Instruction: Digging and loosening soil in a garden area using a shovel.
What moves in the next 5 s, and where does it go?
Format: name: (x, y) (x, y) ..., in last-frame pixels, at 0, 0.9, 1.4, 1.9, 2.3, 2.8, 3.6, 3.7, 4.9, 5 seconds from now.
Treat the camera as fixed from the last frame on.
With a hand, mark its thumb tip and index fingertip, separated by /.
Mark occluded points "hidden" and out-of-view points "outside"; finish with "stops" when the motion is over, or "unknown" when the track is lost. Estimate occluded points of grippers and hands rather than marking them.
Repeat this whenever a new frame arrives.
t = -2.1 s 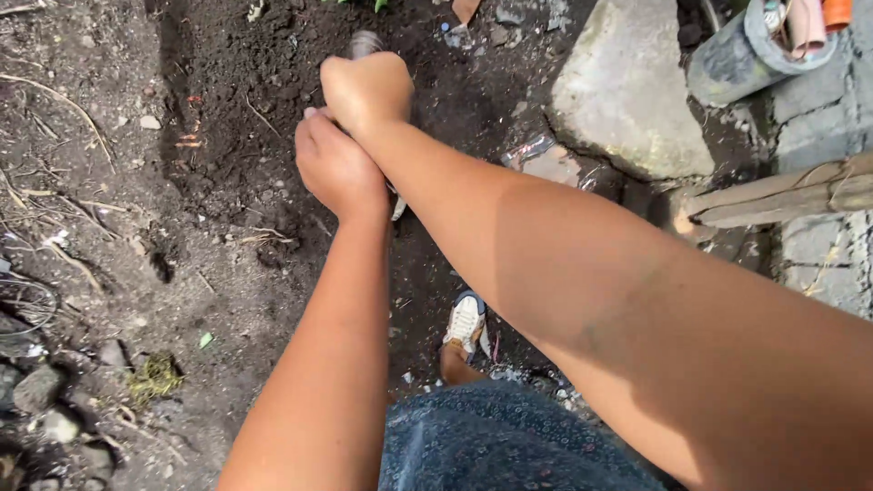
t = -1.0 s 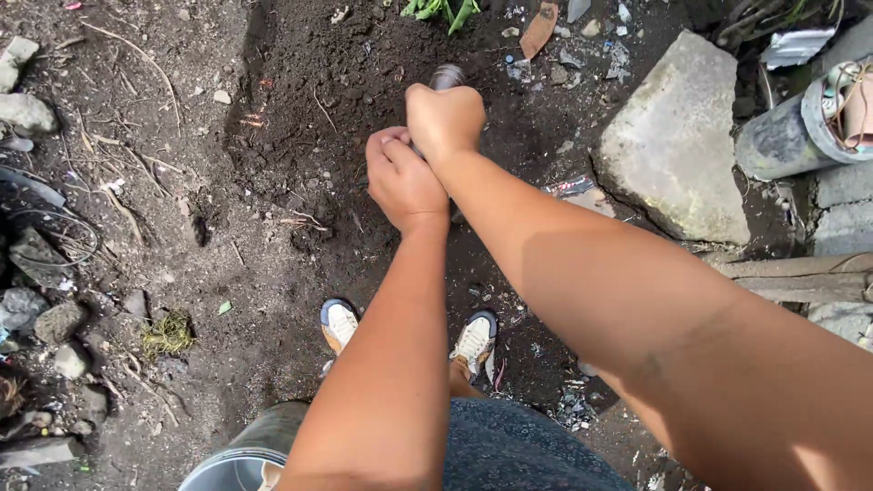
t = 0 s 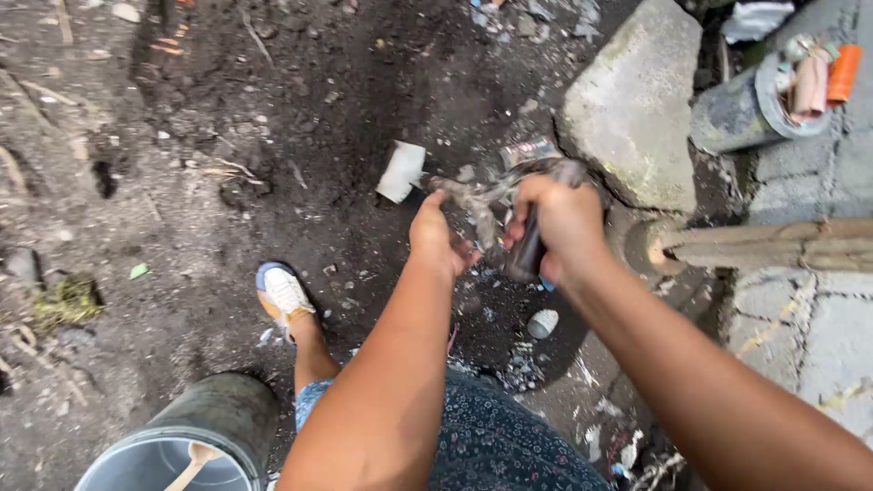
metal shovel with black D-handle: (480, 202) (476, 241) (581, 217) (467, 258) (474, 224) (457, 266) (459, 251) (522, 228) outside outside
left hand: (439, 191)/(451, 205) (392, 233)/(418, 245) (377, 238)/(405, 250) (353, 261)/(379, 271) (345, 256)/(371, 267) (369, 255)/(401, 263) (394, 225)/(429, 247) (396, 235)/(425, 253) (373, 126)/(400, 148) (364, 122)/(391, 144)
right hand: (521, 191)/(526, 201) (495, 273)/(496, 238) (668, 230)/(675, 235) (522, 282)/(517, 257) (545, 209)/(551, 217) (498, 319)/(493, 271) (483, 304)/(482, 266) (590, 264)/(602, 258) outside outside

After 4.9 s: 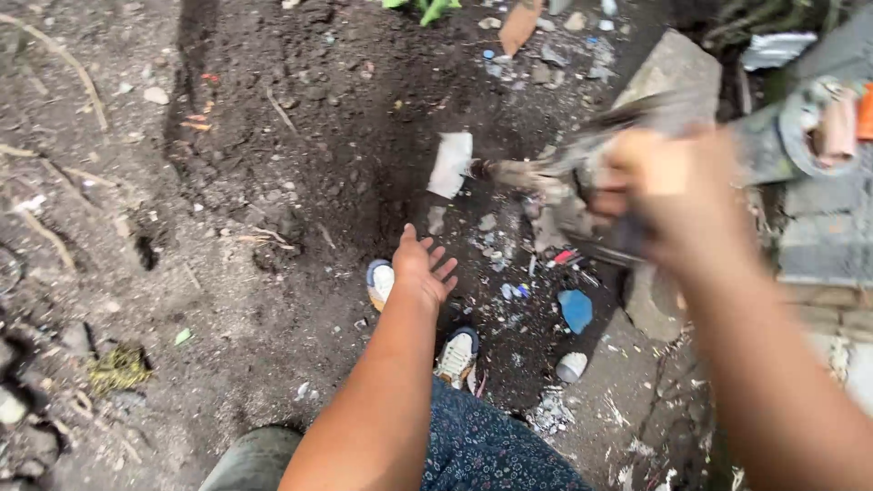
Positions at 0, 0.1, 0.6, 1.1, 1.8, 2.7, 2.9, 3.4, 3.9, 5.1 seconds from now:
metal shovel with black D-handle: (539, 177) (477, 157) (513, 88) (484, 93) (533, 64) (497, 188) (503, 251) (587, 407) (489, 375) (539, 426)
left hand: (408, 226)/(433, 239) (398, 216)/(423, 230) (390, 185)/(414, 202) (394, 176)/(416, 188) (401, 154)/(421, 169) (406, 211)/(427, 226) (430, 210)/(456, 238) (536, 323)/(535, 332) (436, 320)/(461, 339) (528, 375)/(523, 382)
right hand: (607, 149)/(626, 158) (494, 131)/(504, 136) (606, 83)/(623, 87) (491, 101)/(498, 96) (559, 46)/(573, 49) (518, 199)/(529, 207) (588, 283)/(603, 291) outside (527, 413)/(532, 397) outside

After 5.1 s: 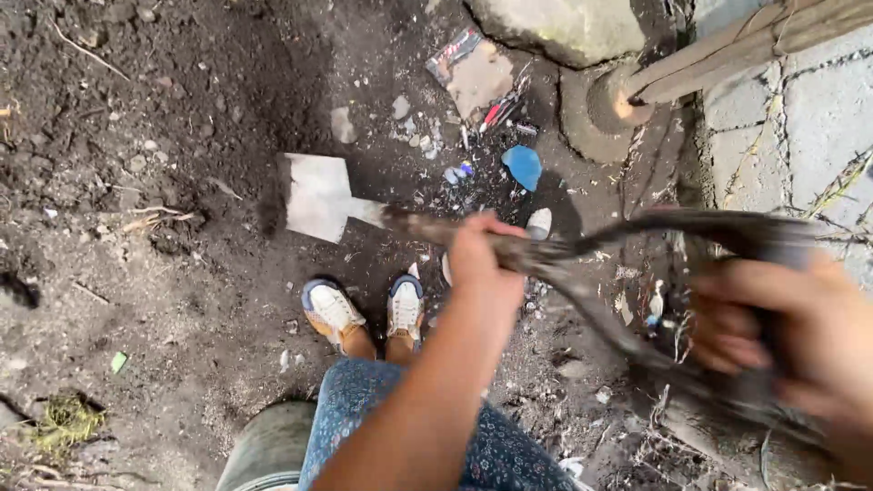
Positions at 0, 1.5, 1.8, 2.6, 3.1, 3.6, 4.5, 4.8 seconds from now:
metal shovel with black D-handle: (518, 252) (371, 91) outside outside outside outside outside outside
left hand: (490, 216)/(488, 226) (351, 69)/(355, 82) outside outside outside outside outside outside
right hand: (715, 285)/(730, 306) (441, 65)/(418, 9) outside outside outside outside outside outside

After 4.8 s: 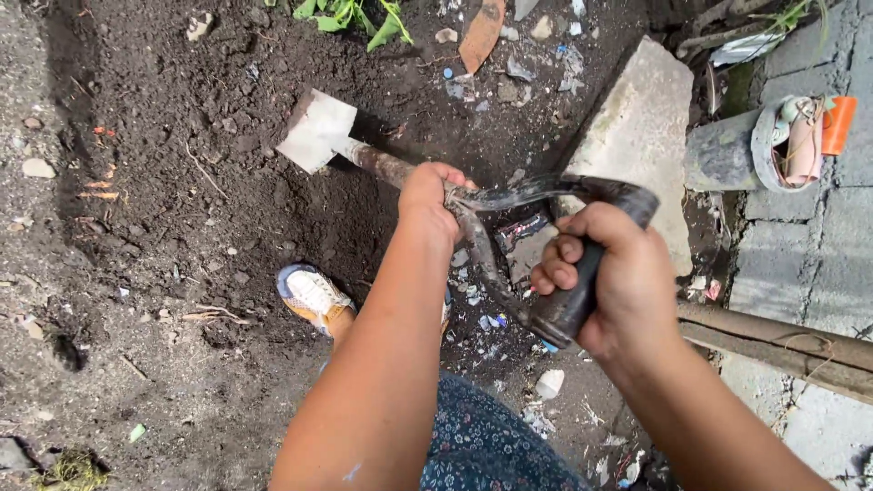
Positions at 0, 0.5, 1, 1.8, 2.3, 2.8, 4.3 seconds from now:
metal shovel with black D-handle: (443, 194) (445, 195) (288, 179) (472, 220) (469, 219) (481, 205) (405, 427)
left hand: (448, 168)/(445, 171) (443, 177)/(441, 173) (282, 123)/(271, 138) (468, 185)/(465, 194) (463, 167)/(454, 185) (495, 181)/(491, 189) (285, 475)/(318, 405)
right hand: (568, 219)/(566, 224) (560, 225)/(554, 204) (487, 253)/(462, 158) (580, 274)/(585, 216) (618, 299)/(610, 198) (618, 290)/(605, 181) (335, 397)/(358, 384)

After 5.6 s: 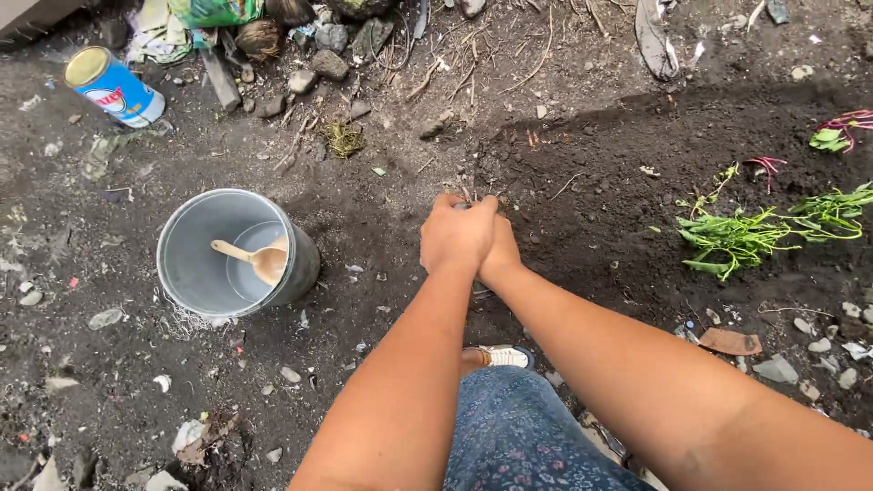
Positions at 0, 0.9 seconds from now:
left hand: (490, 203)/(456, 203) (358, 228)/(345, 238)
right hand: (459, 227)/(464, 222) (368, 243)/(363, 241)

